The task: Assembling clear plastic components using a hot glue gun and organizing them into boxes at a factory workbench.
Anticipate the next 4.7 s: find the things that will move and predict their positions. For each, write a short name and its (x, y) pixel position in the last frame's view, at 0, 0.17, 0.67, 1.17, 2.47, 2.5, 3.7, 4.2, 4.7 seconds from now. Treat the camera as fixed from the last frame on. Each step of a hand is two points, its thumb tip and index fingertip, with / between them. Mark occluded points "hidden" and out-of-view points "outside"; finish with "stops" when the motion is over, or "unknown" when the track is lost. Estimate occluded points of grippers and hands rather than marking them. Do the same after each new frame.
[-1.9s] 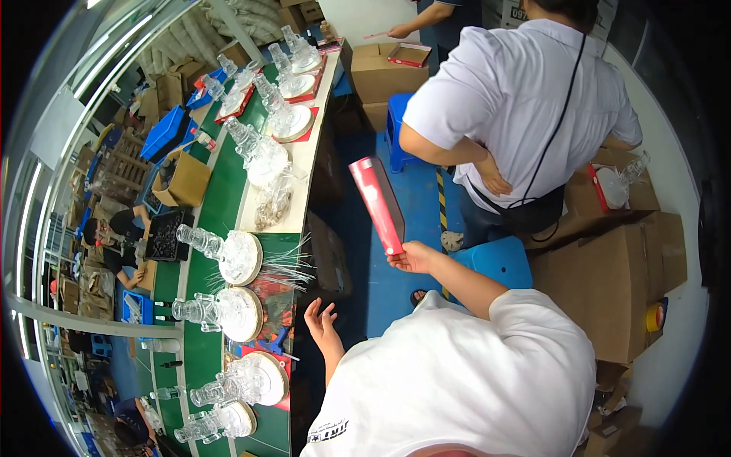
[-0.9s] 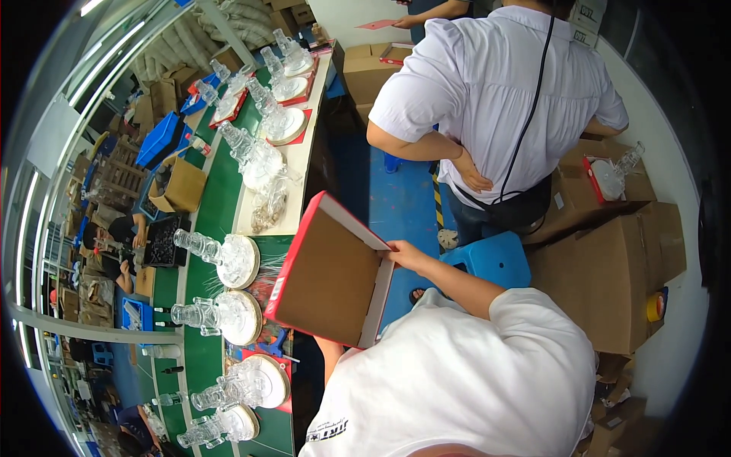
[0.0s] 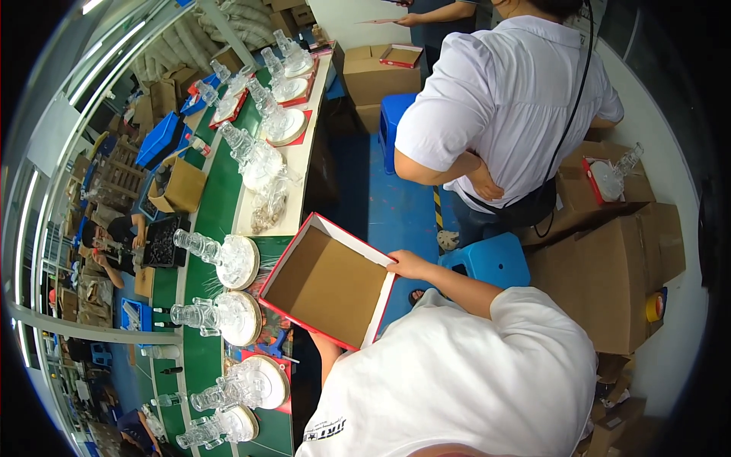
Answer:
shallow red cardboard box: (329, 282) (331, 283) (331, 284) (332, 287) (333, 268) (335, 266) (401, 275) (364, 311) (327, 428)
left hand: (321, 314)/(320, 308) (321, 313)/(320, 307) (322, 312)/(321, 306) (320, 313)/(320, 307) (320, 316)/(306, 303) (320, 318)/(305, 304) (361, 312)/(349, 299) (355, 367)/(338, 364) outside
right hand: (387, 268)/(385, 266) (389, 271)/(388, 270) (391, 273)/(391, 272) (390, 278)/(392, 279) (387, 275)/(390, 274) (384, 275)/(387, 275) (398, 277)/(396, 271) (370, 317)/(364, 316) (355, 380)/(342, 378)

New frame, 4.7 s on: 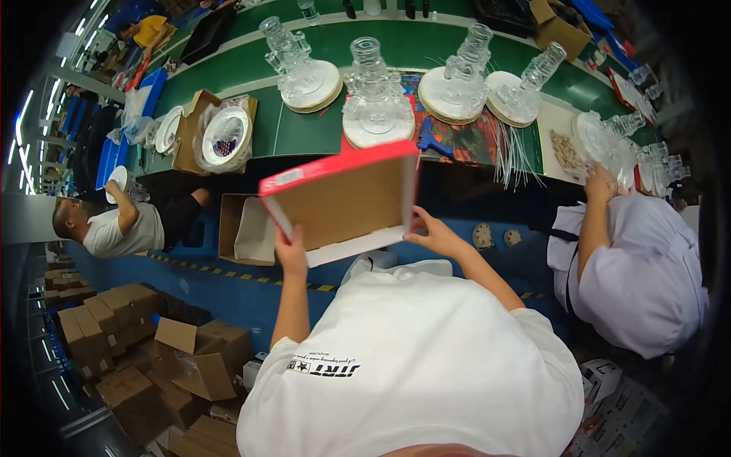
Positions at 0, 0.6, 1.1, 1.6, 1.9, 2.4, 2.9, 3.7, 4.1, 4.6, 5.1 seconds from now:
shallow red cardboard box: (343, 203) (269, 189) (274, 170) (276, 150) (273, 143) (284, 141) (275, 145) (278, 145) (285, 133) (281, 142) (303, 170)
blue hot glue gun: (432, 139) (432, 139) (429, 139) (437, 147) (441, 164) (457, 253) (423, 227) (426, 218) (417, 213) (406, 220) (378, 212)
left hand: (295, 226)/(286, 217) (239, 213)/(236, 210) (241, 180)/(237, 179) (242, 156)/(241, 152) (240, 146)/(240, 142) (252, 141)/(253, 132) (241, 148)/(245, 139) (246, 161)/(241, 144) (252, 154)/(250, 135) (250, 152)/(253, 141) (273, 170)/(280, 169)
right hand: (409, 237)/(406, 219) (386, 128)/(398, 114) (449, 155)/(448, 138) (445, 161)/(448, 149) (433, 166)/(442, 168) (449, 244)/(448, 246) (424, 212)/(421, 214) (409, 211)/(409, 215) (398, 211)/(401, 212) (393, 217)/(397, 218) (369, 218)/(373, 218)

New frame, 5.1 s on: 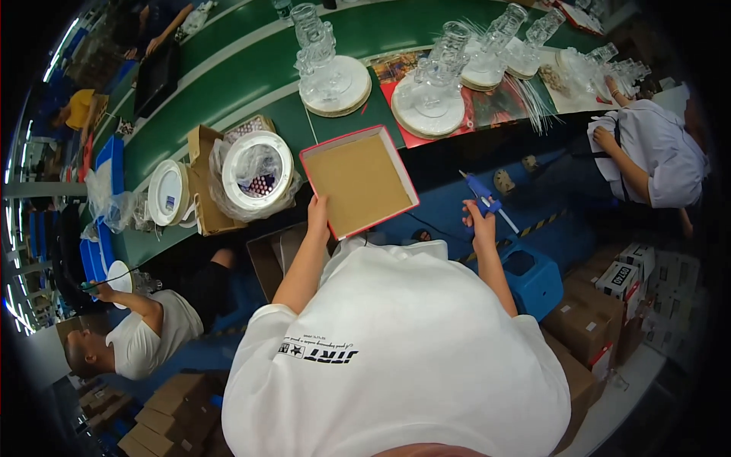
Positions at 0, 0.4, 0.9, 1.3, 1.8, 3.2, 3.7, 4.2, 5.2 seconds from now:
shallow red cardboard box: (359, 181) (358, 170) (360, 167) stops
blue hot glue gun: (481, 194) (441, 178) (400, 141) (407, 141) (405, 138) (393, 130) stops
left hand: (324, 194)/(327, 189) (320, 181)/(329, 182) (322, 175)/(329, 186) (326, 175)/(336, 185) stops
right hand: (468, 203)/(467, 202) (432, 189)/(433, 188) (395, 154)/(401, 158) (399, 148)/(406, 147) (399, 147)/(409, 140) (389, 140)/(401, 140) (389, 142)/(402, 141) (390, 137)/(400, 136) (392, 137)/(401, 135)

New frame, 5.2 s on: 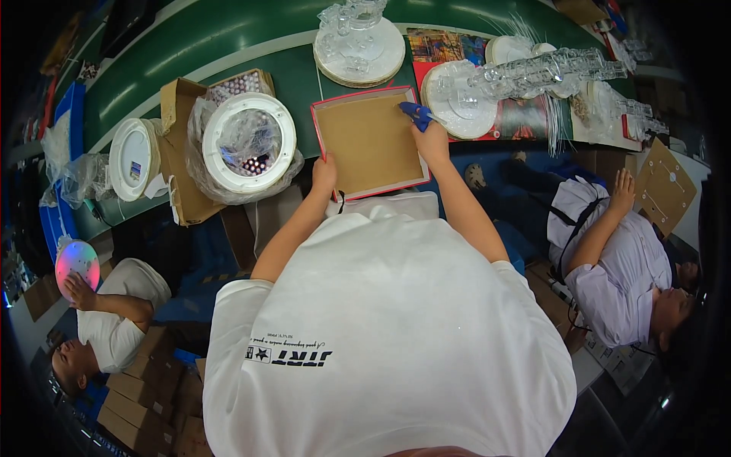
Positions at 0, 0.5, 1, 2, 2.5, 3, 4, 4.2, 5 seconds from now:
blue hot glue gun: (417, 114) (416, 115) (413, 115) (418, 113) (413, 116) (414, 119) (351, 121) stops
right hand: (413, 124)/(422, 122) (413, 128)/(421, 123) (412, 125)/(419, 123) (413, 123)/(422, 121) (409, 127)/(420, 124) (412, 127)/(420, 120) (348, 132)/(361, 130) stops

